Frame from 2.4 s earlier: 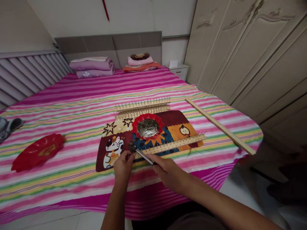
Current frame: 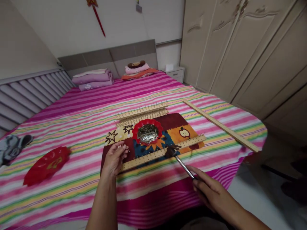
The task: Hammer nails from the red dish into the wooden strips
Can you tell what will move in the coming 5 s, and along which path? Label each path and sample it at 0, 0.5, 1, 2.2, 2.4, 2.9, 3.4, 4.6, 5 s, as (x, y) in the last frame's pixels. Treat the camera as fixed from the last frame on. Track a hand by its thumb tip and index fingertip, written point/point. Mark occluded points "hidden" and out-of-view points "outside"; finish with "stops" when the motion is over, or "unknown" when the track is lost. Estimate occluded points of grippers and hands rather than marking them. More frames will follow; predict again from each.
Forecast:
claw hammer: (185, 168) (183, 171) (181, 171) (142, 168) (148, 168) (187, 165) (189, 165) (187, 168) (181, 171)
small metal nail: hidden (122, 161) (127, 161) (129, 163) hidden hidden hidden hidden hidden
small metal nail: hidden hidden hidden hidden hidden hidden hidden (131, 138) (122, 160)
left hand: (127, 146)/(124, 143) (123, 161)/(121, 160) (128, 159)/(127, 159) (131, 162)/(131, 165) (131, 162)/(131, 163) (139, 141)/(143, 140) (145, 142)/(148, 143) (132, 139)/(131, 139) (123, 160)/(121, 161)
right hand: (191, 178)/(184, 166) (189, 180)/(183, 167) (186, 181)/(180, 168) (150, 174)/(136, 162) (158, 178)/(144, 163) (194, 177)/(187, 163) (197, 175)/(188, 164) (193, 178)/(186, 165) (186, 181)/(181, 167)

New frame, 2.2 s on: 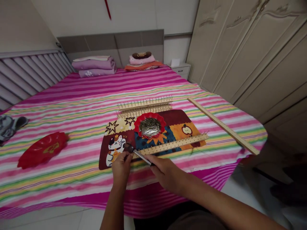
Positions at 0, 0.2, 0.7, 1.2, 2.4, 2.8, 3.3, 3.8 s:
claw hammer: (144, 160) (151, 160) (189, 161) (191, 161) (188, 163) (183, 166) (170, 163) (138, 158)
small metal nail: hidden hidden hidden hidden (134, 130) (122, 151) (126, 154) (125, 154)
left hand: (131, 154)/(131, 156) (131, 154)/(131, 154) (141, 133)/(144, 133) (146, 135)/(149, 137) (135, 130)/(133, 130) (124, 151)/(121, 151) (127, 152)/(126, 153) (127, 154)/(127, 154)
right hand: (153, 166)/(139, 153) (161, 171)/(148, 155) (196, 173)/(188, 159) (199, 171)/(189, 160) (195, 173)/(187, 161) (188, 176)/(182, 162) (177, 175)/(169, 161) (147, 166)/(133, 153)

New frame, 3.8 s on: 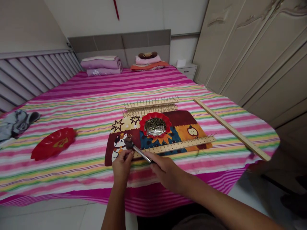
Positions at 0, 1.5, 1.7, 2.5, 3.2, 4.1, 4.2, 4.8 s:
claw hammer: (144, 157) (199, 163) (198, 163) (195, 163) (194, 165) (193, 168) (192, 168) (189, 169)
left hand: (133, 152)/(132, 152) (149, 132)/(150, 132) (149, 134)/(149, 134) (148, 135)/(152, 137) (148, 135)/(151, 136) (128, 148)/(126, 144) (127, 151)/(125, 148) (129, 152)/(127, 150)
right hand: (154, 165)/(139, 152) (207, 174)/(197, 160) (206, 174)/(195, 160) (203, 175)/(193, 162) (198, 176)/(191, 163) (200, 179)/(192, 165) (198, 180)/(191, 165) (194, 181)/(189, 166)

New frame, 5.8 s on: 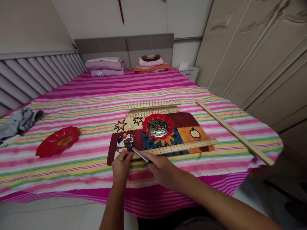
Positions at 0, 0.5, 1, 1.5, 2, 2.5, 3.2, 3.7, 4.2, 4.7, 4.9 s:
claw hammer: (143, 157) (184, 171) (203, 168) (201, 167) (193, 171) (191, 172) (185, 170) (154, 161) (142, 156) (185, 175) (197, 173)
small metal nail: hidden hidden hidden (154, 129) (129, 145) (126, 149) (129, 152) (129, 152) (128, 152) hidden hidden
left hand: (132, 152)/(132, 154) (132, 146)/(131, 144) (153, 135)/(156, 136) (156, 129)/(153, 129) (131, 147)/(128, 143) (127, 150)/(124, 149) (129, 152)/(128, 153) (129, 152)/(128, 153) (129, 153)/(128, 154) (137, 142)/(135, 141) (152, 133)/(153, 134)
right hand: (151, 164)/(136, 153) (194, 184)/(181, 170) (211, 180)/(199, 167) (209, 178)/(198, 166) (202, 183)/(193, 169) (199, 185)/(191, 171) (191, 182)/(182, 166) (163, 170)/(150, 158) (152, 164)/(137, 152) (197, 189)/(182, 173) (206, 187)/(193, 171)

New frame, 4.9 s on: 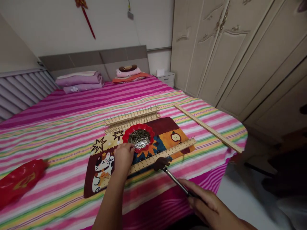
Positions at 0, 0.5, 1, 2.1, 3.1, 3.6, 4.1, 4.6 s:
claw hammer: (178, 183) (181, 179) (174, 185) (161, 187) (112, 185) (164, 202) (194, 198) (193, 202)
small metal nail: hidden hidden (92, 173) (103, 180) (103, 182) hidden hidden hidden
left hand: (132, 149)/(134, 148) (135, 145)/(136, 147) (92, 171)/(88, 172) (102, 180)/(102, 180) (104, 181)/(104, 180) (103, 186)/(100, 186) (147, 174)/(148, 170) (145, 159)/(146, 161)
right hand: (187, 198)/(175, 182) (189, 192)/(179, 178) (183, 198)/(173, 181) (169, 200)/(159, 183) (121, 190)/(103, 182) (177, 213)/(161, 196) (204, 214)/(189, 196) (205, 217)/(188, 198)

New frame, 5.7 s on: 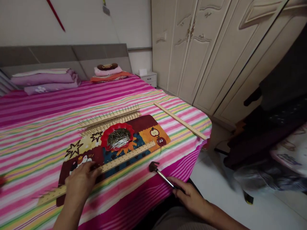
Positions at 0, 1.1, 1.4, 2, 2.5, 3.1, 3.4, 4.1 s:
claw hammer: (166, 180) (181, 155) (182, 156) (182, 156) (182, 155) (182, 156) (183, 157) (179, 151)
wooden strip with nails: (106, 168) (119, 159) stops
small metal nail: hidden hidden (119, 143) (150, 149) (153, 143) stops
left hand: (98, 166)/(97, 164) (120, 145)/(120, 147) (119, 142)/(118, 142) (151, 149)/(146, 149) (155, 142)/(150, 144) (152, 143)/(149, 144) (152, 143)/(148, 144) (154, 143)/(154, 145)
right hand: (175, 190)/(165, 180) (183, 158)/(181, 155) (184, 158)/(181, 156) (185, 160)/(180, 155) (185, 159)/(180, 154) (185, 160)/(181, 155) (185, 161)/(181, 155) (184, 157)/(176, 149)

